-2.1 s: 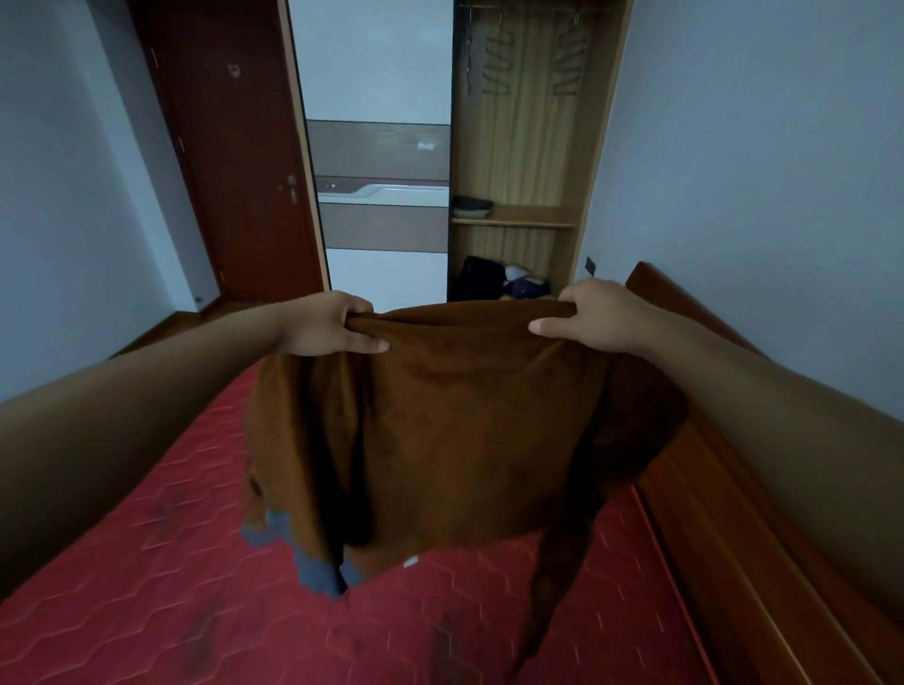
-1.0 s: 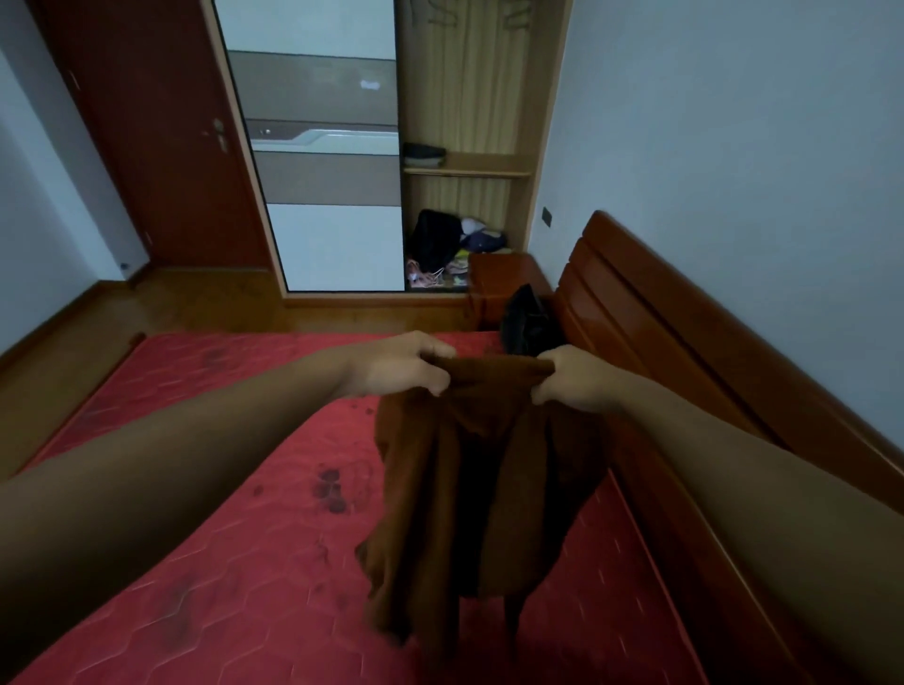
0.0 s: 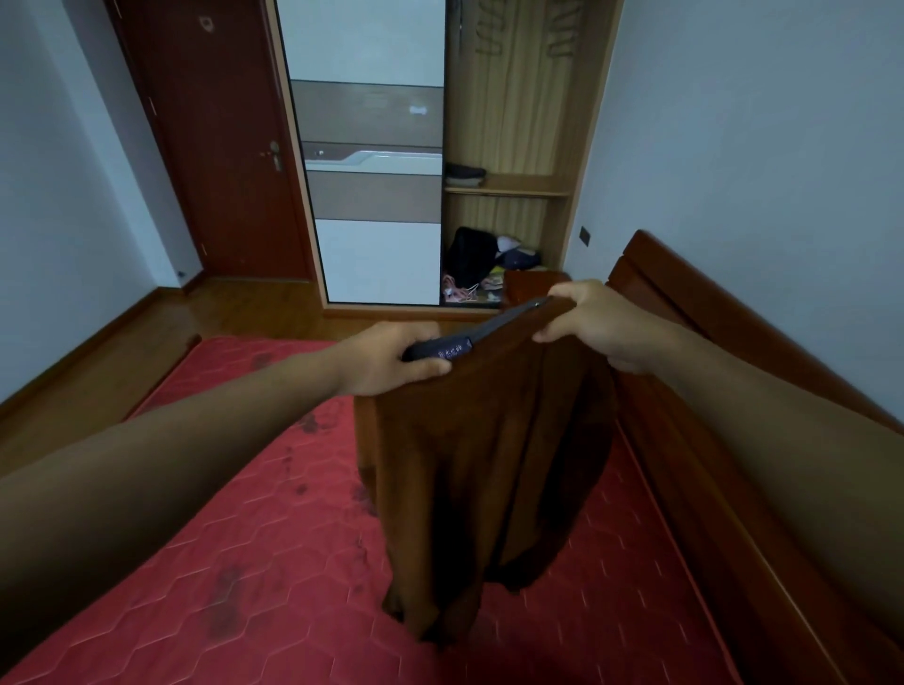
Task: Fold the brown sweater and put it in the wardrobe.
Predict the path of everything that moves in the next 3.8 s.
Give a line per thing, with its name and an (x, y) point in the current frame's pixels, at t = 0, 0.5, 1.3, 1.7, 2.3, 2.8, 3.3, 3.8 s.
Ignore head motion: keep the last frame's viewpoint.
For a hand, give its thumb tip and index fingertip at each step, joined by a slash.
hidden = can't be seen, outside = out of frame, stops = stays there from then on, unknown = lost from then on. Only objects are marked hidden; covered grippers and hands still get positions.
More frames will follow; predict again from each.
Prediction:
brown sweater: (480, 459) (495, 472) (496, 413) (498, 463) (477, 487) (464, 486) (466, 509) (465, 517)
left hand: (450, 364)/(434, 364) (373, 410)/(357, 392) (365, 302)/(373, 303) (392, 396)/(393, 401) (391, 466)/(407, 471) (433, 461)/(436, 459) (418, 584)/(405, 559) (390, 596)/(387, 603)
right hand: (533, 344)/(531, 326) (542, 321)/(560, 332) (596, 310)/(612, 306) (570, 396)/(565, 395) (555, 471)/(548, 478) (498, 477)/(497, 469) (520, 587)/(534, 574) (552, 608)/(546, 610)

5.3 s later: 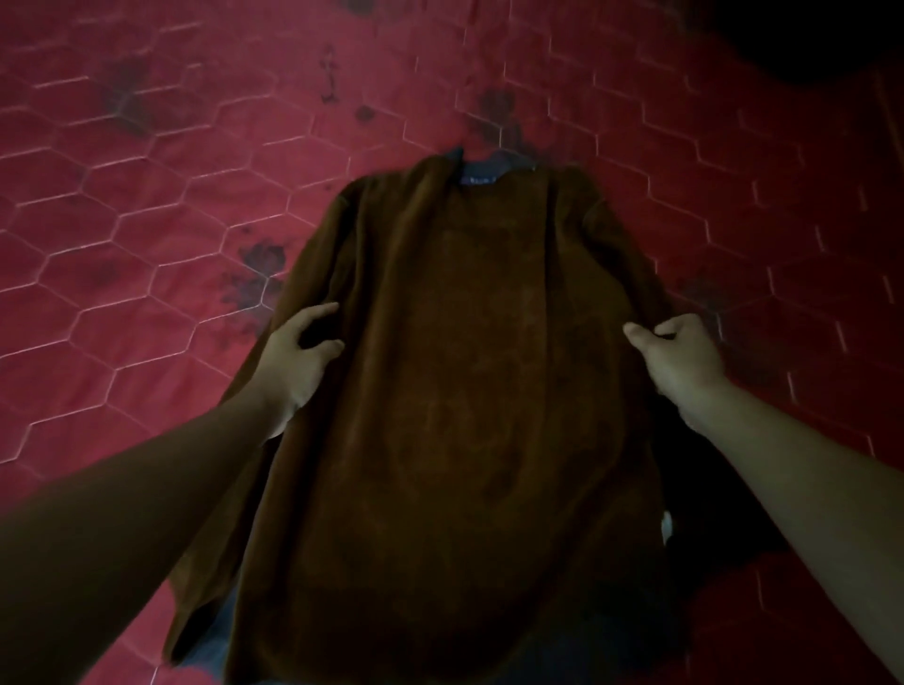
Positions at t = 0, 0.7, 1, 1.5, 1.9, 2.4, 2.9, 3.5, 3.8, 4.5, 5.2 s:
brown sweater: (466, 424) (459, 404) (454, 389) (456, 395) (460, 395) (461, 410) (461, 417) (458, 422) (471, 428) (467, 423) (449, 415)
left hand: (339, 339)/(341, 298) (285, 341)/(262, 293) (246, 287)/(234, 264) (375, 296)/(362, 255) (377, 434)/(369, 386) (311, 614)/(303, 547) outside/(262, 646) (496, 595)/(517, 537) (623, 632)/(642, 555) (594, 530)/(585, 507) (480, 564)/(489, 547)
right hand: (625, 324)/(649, 329) (646, 322)/(658, 298) (585, 310)/(605, 263) (520, 308)/(544, 260) (517, 454)/(530, 402) (572, 606)/(593, 540) (678, 665)/(679, 649) (720, 517)/(738, 513) (842, 551)/(842, 551) (667, 498)/(672, 486) (633, 401)/(599, 411)

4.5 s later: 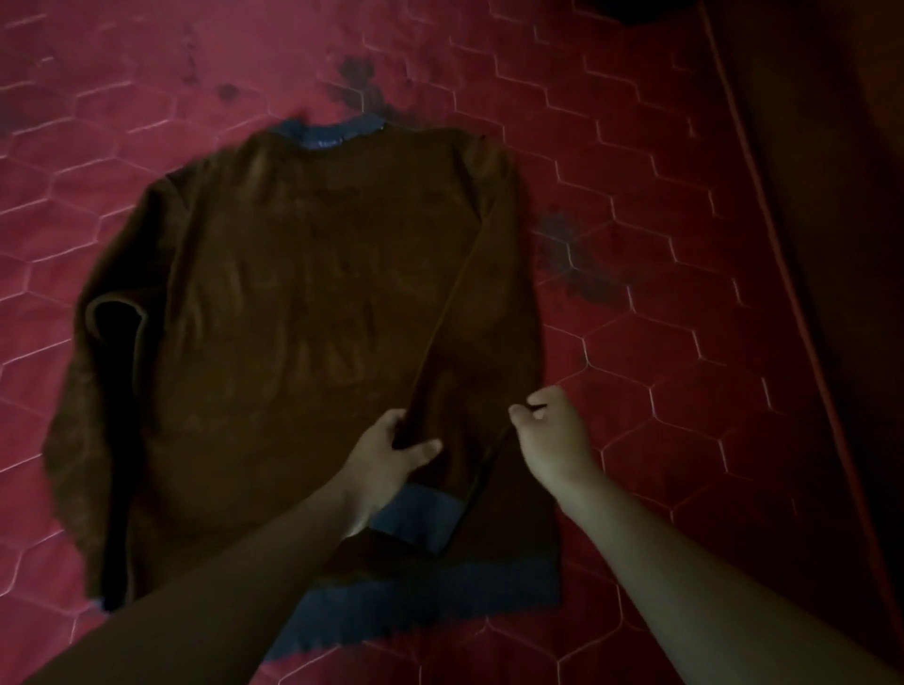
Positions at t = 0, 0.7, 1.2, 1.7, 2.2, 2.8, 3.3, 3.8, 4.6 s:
brown sweater: (325, 360) (317, 358) (319, 356) (331, 340) (329, 343) (315, 364) (311, 371) (298, 377) (299, 374)
left hand: (441, 434)/(438, 418) (357, 482)/(367, 468) (357, 417)/(353, 395) (418, 292)/(422, 253) (418, 293)/(424, 268) (365, 485)/(380, 461) (339, 561)/(358, 527) (116, 552)/(92, 518) (160, 469)/(184, 450)
right hand: (511, 401)/(520, 392) (477, 324)/(456, 338) (472, 299)/(452, 300) (495, 310)/(478, 298) (514, 276)/(503, 267) (418, 400)/(425, 401) (439, 527)/(474, 485) (174, 561)/(177, 508) (272, 456)/(315, 451)

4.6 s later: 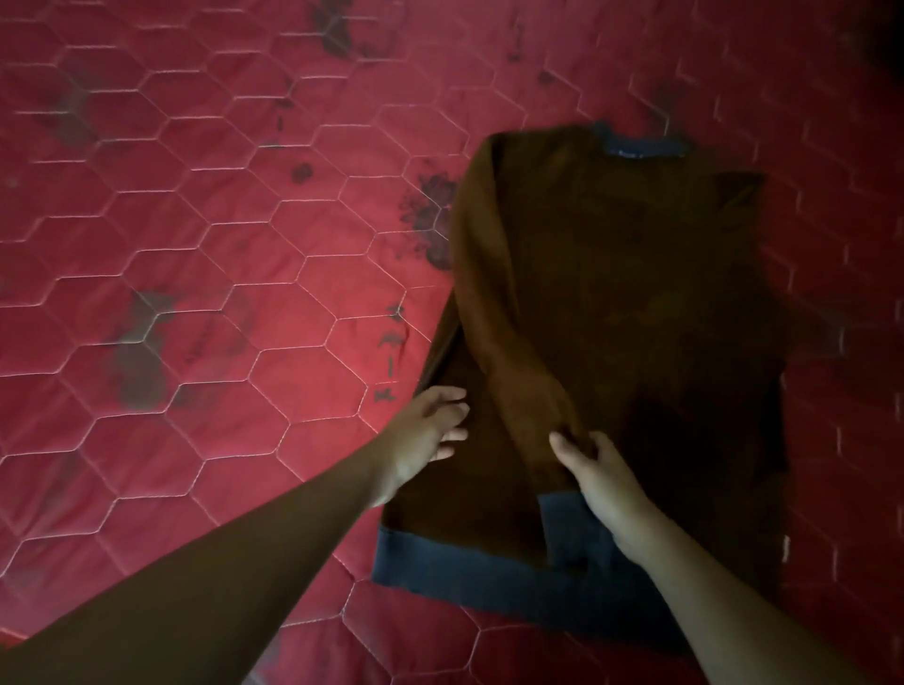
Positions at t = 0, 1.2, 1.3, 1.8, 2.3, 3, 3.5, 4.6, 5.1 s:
brown sweater: (607, 367) (604, 355) (602, 349) (587, 340) (595, 344) (610, 373) (605, 373) (600, 364) (617, 355)
left hand: (464, 405)/(470, 393) (481, 294)/(489, 273) (480, 274)/(474, 261) (447, 260)/(440, 233) (486, 347)/(435, 286) (489, 430)/(499, 425) (482, 416)/(478, 398) (522, 621)/(554, 537) (493, 548)/(520, 532)
right hand: (551, 430)/(563, 437) (543, 242)/(541, 261) (523, 240)/(525, 252) (491, 214)/(492, 224) (522, 372)/(513, 381) (549, 530)/(536, 522) (561, 535)/(550, 534) (618, 647)/(595, 545) (679, 567)/(662, 569)

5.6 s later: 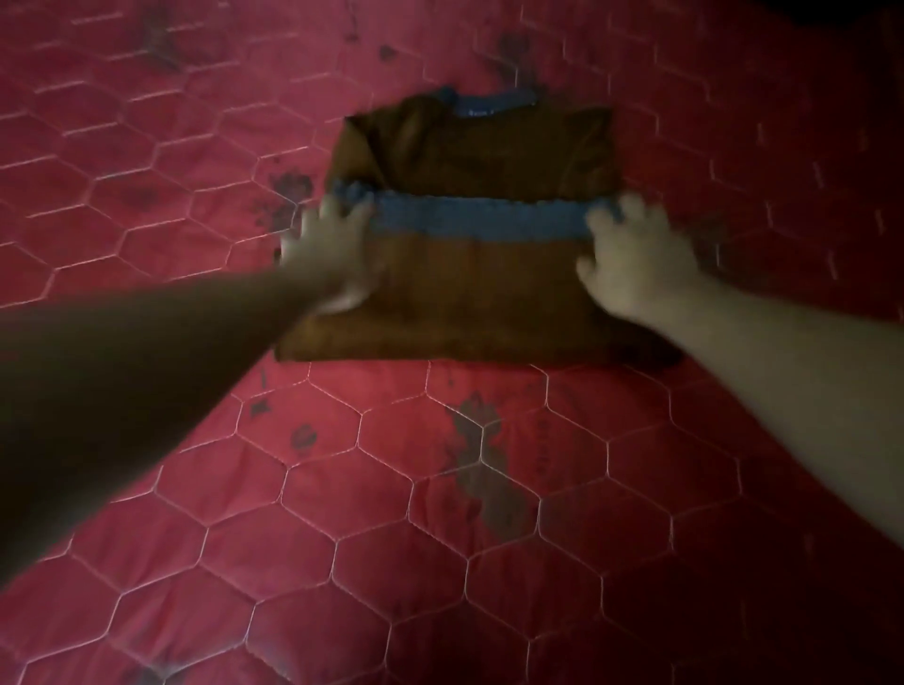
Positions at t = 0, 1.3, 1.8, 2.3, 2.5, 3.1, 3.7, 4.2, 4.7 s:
brown sweater: (477, 247) (472, 396) (470, 392) (469, 395) (469, 374) (473, 339) (475, 338) (470, 366) (467, 398)
left hand: (376, 257)/(369, 200) (364, 367)/(352, 313) (402, 392)/(405, 367) (392, 377)/(405, 357) (386, 328)/(395, 311) (424, 266)/(422, 213) (338, 349)/(311, 304) (320, 381)/(292, 339) (399, 467)/(402, 413)
right hand: (588, 254)/(603, 208) (592, 380)/(613, 344) (555, 419)/(568, 395) (563, 385)/(554, 382) (564, 328)/(550, 323) (535, 280)/(546, 240) (579, 367)/(597, 324) (609, 403)/(647, 354) (507, 470)/(518, 410)

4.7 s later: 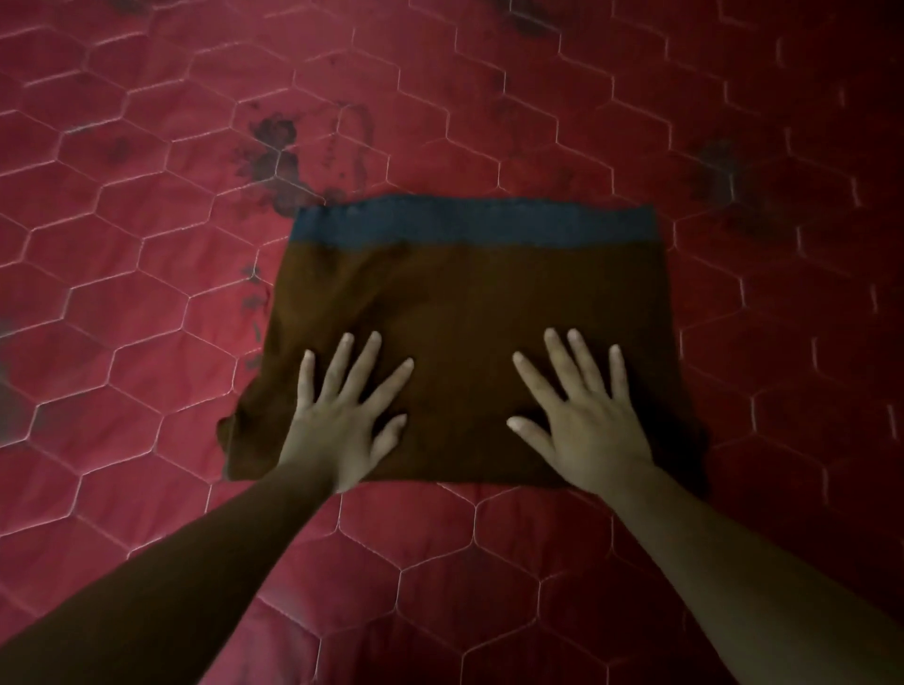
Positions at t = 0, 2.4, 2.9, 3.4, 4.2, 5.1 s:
brown sweater: (469, 346) (610, 330) (596, 340) (585, 339) (587, 340) (586, 347)
right hand: (513, 417)/(523, 356) (668, 250)/(623, 264) (671, 385)/(700, 334) (622, 317)/(641, 262) (626, 329)/(638, 279) (635, 339)/(626, 344)

